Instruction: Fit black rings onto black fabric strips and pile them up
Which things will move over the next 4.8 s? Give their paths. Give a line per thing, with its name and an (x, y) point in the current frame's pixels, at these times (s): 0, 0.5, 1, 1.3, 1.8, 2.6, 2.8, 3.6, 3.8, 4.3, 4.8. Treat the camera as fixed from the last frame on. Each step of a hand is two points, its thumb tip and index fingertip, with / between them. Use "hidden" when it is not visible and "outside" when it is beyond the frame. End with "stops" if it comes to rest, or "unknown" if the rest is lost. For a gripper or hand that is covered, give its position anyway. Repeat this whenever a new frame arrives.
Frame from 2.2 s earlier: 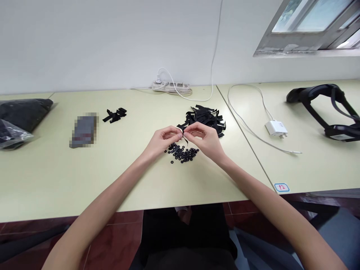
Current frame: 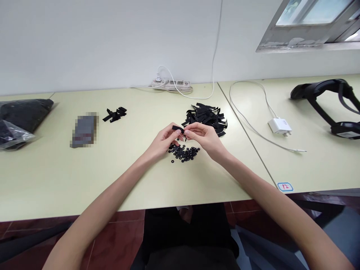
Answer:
black fabric strip: (181, 130) (180, 130) (180, 129) (180, 129) (180, 130) (182, 130) (181, 130) (181, 128) (181, 128) (183, 126) (136, 101)
small black ring: (183, 132) (183, 132) hidden hidden hidden (183, 130) (182, 130) (182, 128) (182, 128) (181, 127) (136, 102)
left hand: (183, 130)/(183, 135) (184, 131)/(184, 135) (184, 132)/(182, 137) (184, 133)/(181, 140) (184, 134)/(179, 141) (181, 129)/(180, 134) (181, 129)/(181, 134) (182, 133)/(182, 129) (182, 131)/(183, 129) (181, 130)/(175, 129) (141, 108)/(140, 103)
right hand: (183, 132)/(184, 131) (183, 132)/(183, 132) (184, 133)/(185, 134) (183, 133)/(186, 135) (185, 133)/(187, 135) (186, 130)/(183, 126) (185, 133)/(181, 129) (186, 131)/(184, 131) (188, 130)/(184, 131) (196, 125)/(194, 121) (202, 126)/(197, 124)

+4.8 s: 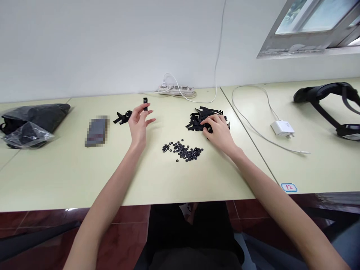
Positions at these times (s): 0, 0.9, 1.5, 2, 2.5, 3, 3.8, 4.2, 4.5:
black fabric strip: hidden (200, 127) (183, 132) (176, 125) (179, 128) (182, 131) (182, 127) stops
left hand: (150, 110)/(149, 106) (163, 118)/(161, 112) (186, 131)/(183, 133) (177, 122)/(172, 123) (180, 124)/(177, 124) (184, 132)/(178, 124) (187, 133)/(186, 135) stops
right hand: (206, 128)/(201, 126) (196, 124)/(199, 124) (184, 137)/(187, 134) (184, 146)/(185, 149) (187, 137)/(186, 139) (189, 131)/(189, 131) (189, 133)/(189, 134) (188, 134)/(189, 134) (189, 133)/(190, 130)

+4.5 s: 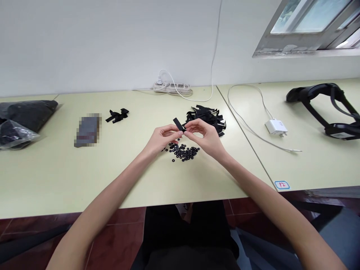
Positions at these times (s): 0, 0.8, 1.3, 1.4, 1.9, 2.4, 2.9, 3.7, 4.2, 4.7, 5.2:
black fabric strip: (179, 125) (180, 125) (185, 125) (185, 125) (183, 133) (193, 142) (185, 133) (189, 138) (186, 133) (185, 137) (187, 134)
left hand: (184, 133)/(181, 134) (186, 134)/(183, 131) (183, 133)/(183, 132) (183, 133)/(183, 133) (174, 136)/(181, 139) (183, 146)/(186, 151) (177, 134)/(180, 137) (181, 137)/(187, 140) (175, 135)/(185, 138) (177, 136)/(184, 138) (181, 131)/(183, 131)
right hand: (185, 132)/(186, 129) (187, 131)/(186, 133) (186, 132)/(185, 134) (187, 131)/(186, 132) (186, 144)/(184, 146) (189, 143)/(188, 148) (189, 144)/(186, 147) (190, 144)/(192, 146) (188, 131)/(189, 131) (184, 134)/(185, 135) (187, 130)/(191, 129)

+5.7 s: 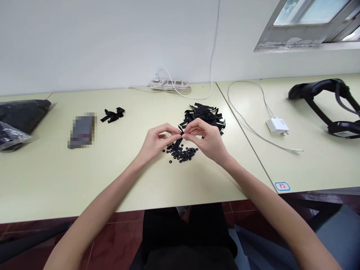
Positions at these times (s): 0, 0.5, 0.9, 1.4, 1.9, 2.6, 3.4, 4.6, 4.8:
black fabric strip: (180, 138) (180, 134) (182, 135) (179, 139) (181, 133) (183, 126) (155, 113) hidden hidden
small black ring: (182, 134) (180, 133) (182, 133) hidden hidden (181, 127) (153, 115) hidden hidden
left hand: (183, 136)/(180, 136) (181, 133)/(178, 135) (183, 135)/(180, 134) (182, 134)/(181, 133) (183, 134)/(183, 131) (174, 124)/(177, 133) (154, 115)/(154, 119) (167, 130)/(173, 132) (174, 130)/(176, 128)
right hand: (182, 134)/(187, 135) (182, 131)/(184, 133) (182, 133)/(185, 136) (180, 132)/(182, 135) (182, 130)/(185, 134) (189, 123)/(191, 129) (188, 127)/(184, 131) (194, 125)/(194, 129) (187, 127)/(188, 128)

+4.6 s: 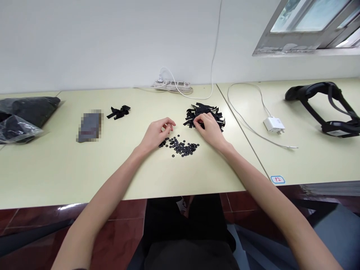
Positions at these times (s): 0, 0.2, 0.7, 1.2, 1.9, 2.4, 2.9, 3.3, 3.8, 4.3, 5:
black fabric strip: hidden (186, 125) (181, 127) (175, 124) (171, 120) (178, 125) (180, 125) (182, 128) (183, 125) (183, 126) (178, 122)
left hand: (170, 126)/(176, 128) (177, 126)/(179, 125) (180, 127)/(178, 129) (172, 117)/(173, 121) (175, 121)/(172, 121) (180, 123)/(177, 123) (182, 123)/(180, 125) (185, 127)/(183, 126) (184, 128)/(184, 127) (182, 128)/(182, 129) (177, 126)/(176, 126)
right hand: (195, 122)/(195, 126) (189, 123)/(190, 124) (183, 132)/(183, 128) (185, 139)/(183, 142) (183, 136)/(185, 137) (184, 131)/(184, 129) (185, 128)/(184, 128) (185, 129)/(183, 130) (185, 126)/(185, 126) (184, 128)/(186, 128) (185, 142)/(183, 144)

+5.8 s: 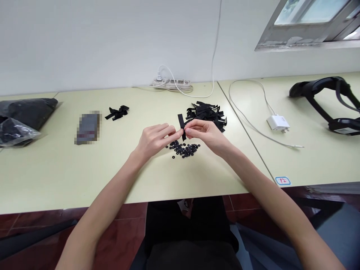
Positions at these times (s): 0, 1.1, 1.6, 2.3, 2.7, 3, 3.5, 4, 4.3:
black fabric strip: (182, 127) (190, 131) (187, 129) (183, 125) (182, 130) (179, 125) (183, 126) (183, 124) (185, 131)
left hand: (173, 131)/(181, 136) (181, 132)/(187, 132) (189, 129)/(186, 130) (185, 129)/(185, 133) (185, 128)/(182, 130) (178, 123)/(178, 127) (185, 132)/(183, 136) (185, 129)/(184, 133) (185, 130)/(185, 133)
right hand: (185, 130)/(185, 131) (187, 124)/(190, 126) (185, 128)/(190, 128) (185, 128)/(183, 128) (185, 128)/(184, 129) (186, 127)/(184, 128) (183, 131)/(178, 130) (183, 129)/(186, 129) (184, 129)/(188, 137)

